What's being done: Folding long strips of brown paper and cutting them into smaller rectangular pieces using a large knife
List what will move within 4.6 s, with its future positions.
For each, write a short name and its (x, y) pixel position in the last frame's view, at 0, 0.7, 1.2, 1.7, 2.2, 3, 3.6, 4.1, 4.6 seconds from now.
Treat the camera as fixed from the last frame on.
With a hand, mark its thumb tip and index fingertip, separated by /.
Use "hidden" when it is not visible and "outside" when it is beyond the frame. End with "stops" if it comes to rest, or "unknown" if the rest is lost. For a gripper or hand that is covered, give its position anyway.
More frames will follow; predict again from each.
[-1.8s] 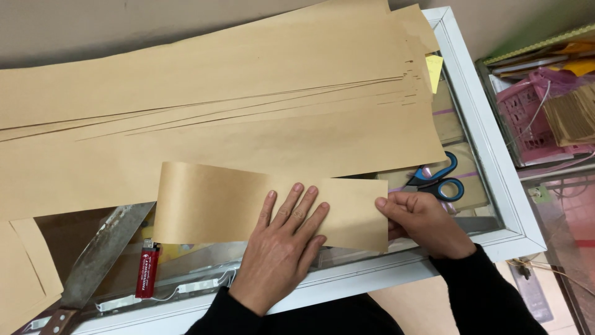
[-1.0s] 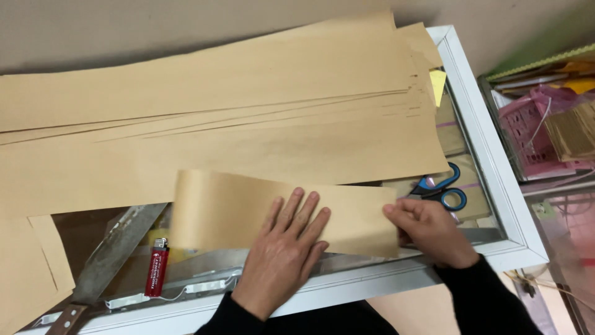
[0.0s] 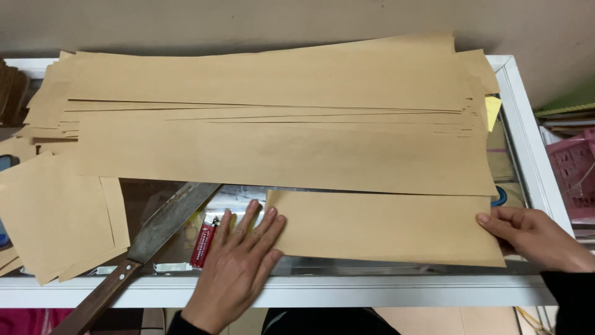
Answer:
folded brown paper strip: (383, 229) (370, 230) (367, 230) (368, 230) (369, 229) (370, 233) (369, 230) (362, 255) (375, 268)
red lighter: (204, 242) (204, 242) (210, 236) (254, 222) (253, 180) (247, 255) (220, 242) (221, 251) (223, 262)
left hand: (280, 255)/(284, 216) (272, 255)/(268, 211) (213, 246)/(202, 218) (252, 230)/(258, 217) (254, 186)/(254, 185) (242, 261)/(250, 251) (222, 242)/(207, 209) (271, 229)/(247, 215) (277, 239)/(261, 214)
right hand: (479, 218)/(472, 232) (285, 236)/(283, 215) (273, 248)/(272, 224) (267, 253)/(271, 223) (267, 255)/(272, 223) (273, 250)/(275, 227) (309, 240)/(318, 190) (291, 250)/(310, 199) (293, 263)/(317, 206)

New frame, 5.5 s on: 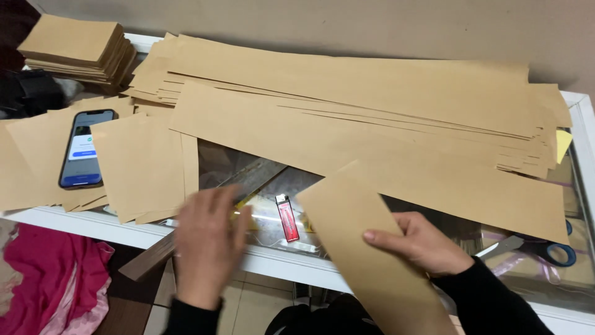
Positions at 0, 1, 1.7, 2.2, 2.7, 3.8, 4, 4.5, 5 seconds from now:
folded brown paper strip: (377, 256) (411, 241) (415, 244) (414, 244) (397, 246) (407, 254) (396, 255) (415, 258) (398, 263)
large knife with wooden handle: (244, 183) (255, 218) (273, 211) (272, 207) (315, 206) (311, 227) (327, 226) (302, 234) (335, 234)
left hand: (247, 209)/(240, 189) (235, 254)/(215, 224) (247, 244)/(232, 217) (247, 244)/(231, 215) (311, 232)/(288, 202) (304, 251)/(284, 219) (318, 244)/(299, 217) (279, 256)/(260, 224) (321, 248)/(301, 221)
right hand: (366, 236)/(359, 241) (414, 213)/(411, 232) (419, 216)/(403, 224) (416, 217)/(402, 227) (394, 228)/(383, 233) (406, 238)/(388, 235) (397, 242)/(387, 248) (418, 247)/(406, 252) (399, 256)/(388, 257)

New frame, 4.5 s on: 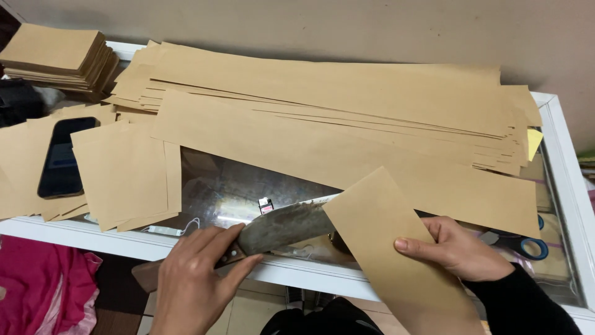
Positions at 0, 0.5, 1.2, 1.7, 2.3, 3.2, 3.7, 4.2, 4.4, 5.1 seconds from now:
folded brown paper strip: (395, 256) (379, 261) (380, 259) (390, 262) (374, 271) (364, 203) (359, 174) (313, 201) (265, 186) (326, 207)
large knife with wooden handle: (270, 232) (299, 229) (293, 229) (274, 225) (296, 225) (201, 184) stops
left hand: (260, 258)/(241, 226) (301, 248)/(281, 223) (295, 253)/(277, 220) (269, 251)/(250, 218) (293, 248)/(277, 215) (206, 202)/(179, 195) (256, 224)/(255, 207) (243, 185)/(247, 185) (198, 180)/(197, 206) (336, 233)/(351, 198)
right hand: (398, 245)/(388, 250) (379, 254)/(370, 256) (381, 255)/(366, 255) (388, 257)/(379, 262) (374, 266)/(361, 269) (353, 179)/(363, 187) (356, 147)/(357, 153) (342, 194)/(353, 202) (377, 216)/(395, 224) (373, 209)/(371, 220)

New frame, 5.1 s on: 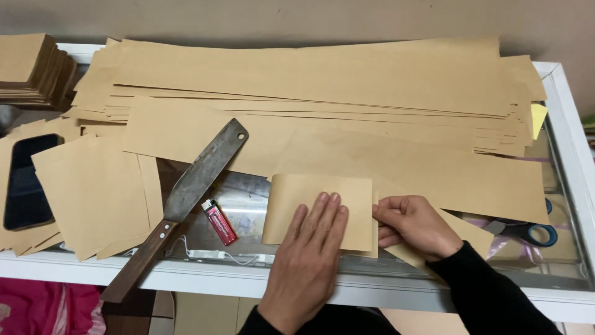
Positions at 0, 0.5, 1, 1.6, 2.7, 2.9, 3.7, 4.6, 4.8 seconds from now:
folded brown paper strip: (321, 214) (324, 218) (327, 217) (326, 218) (332, 223) stops
red lighter: (219, 222) (219, 222) (219, 222) (219, 222) (219, 222) (219, 222) (209, 218) (264, 193) (264, 181)
left hand: (333, 246)/(346, 207) (364, 259)/(353, 214) (291, 235)/(289, 197) (289, 235)/(286, 198) (300, 243)/(293, 203) (309, 251)/(298, 208) (224, 223)/(201, 201) (272, 202)/(273, 197) (272, 187)/(274, 183)
right hand: (371, 208)/(369, 221) (366, 208)/(380, 224) (370, 212)/(380, 225) (372, 212)/(377, 224) (377, 212)/(388, 225) (390, 210)/(395, 211) (292, 247)/(289, 220) (286, 255)/(285, 224) (285, 255)/(284, 224)

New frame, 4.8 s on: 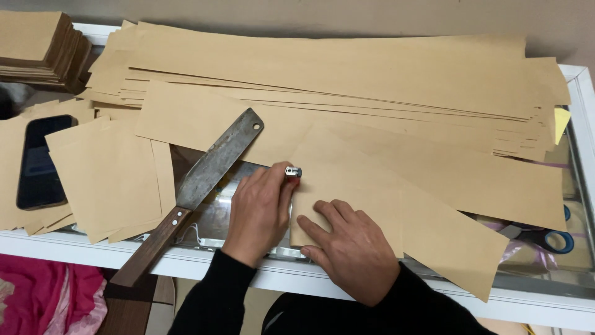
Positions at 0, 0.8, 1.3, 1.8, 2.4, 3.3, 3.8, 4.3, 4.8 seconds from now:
folded brown paper strip: (347, 220) (348, 220) (346, 219) (347, 221) (355, 248) (379, 220) (400, 213) (412, 207) (408, 207)
large knife with wooden handle: (193, 190) (193, 190) (193, 190) (193, 190) (193, 190) (199, 190) (243, 208) (259, 219) (262, 219)
red lighter: (293, 173) (288, 230) (262, 236) (255, 213) stops
left hand: (292, 181)/(293, 177) (288, 235)/(290, 227) (268, 243)/(261, 210) (253, 229)/(238, 195) (307, 224)/(309, 233) (201, 220)/(169, 197) (232, 245)/(212, 224) (243, 255)/(226, 230) (244, 256)/(227, 233)
right hand: (301, 249)/(301, 218) (307, 242)/(305, 217) (315, 236)/(314, 203) (337, 214)/(341, 184) (352, 242)/(350, 232) (381, 224)/(370, 220) (403, 216)/(393, 221) (415, 210)/(405, 213) (411, 210)/(401, 214)

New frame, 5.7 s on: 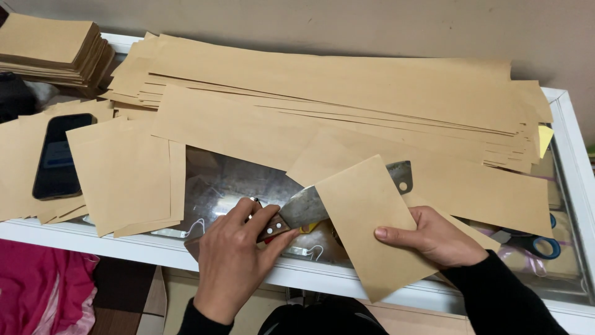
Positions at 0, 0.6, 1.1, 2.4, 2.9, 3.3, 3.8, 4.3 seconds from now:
folded brown paper strip: (376, 227) (399, 231) (387, 238) (399, 246) (383, 248) (384, 250) (375, 232) (341, 222)
large knife with wooden handle: (302, 208) (289, 221) (317, 218) (287, 221) (325, 211) (308, 210) (222, 175) (219, 184)
left hand: (296, 231)/(276, 213) (274, 249)/(258, 220) (307, 240)/(289, 214) (267, 247)/(254, 214) (317, 235)/(298, 208) (293, 235)/(274, 204) (223, 202)/(197, 191) (283, 231)/(262, 197)
right hand: (378, 234)/(370, 236) (401, 236)/(392, 237) (392, 244)/(383, 246) (404, 250)/(395, 250) (388, 255)/(375, 251) (389, 257)/(384, 260) (383, 241)/(372, 245) (349, 232)/(335, 230)

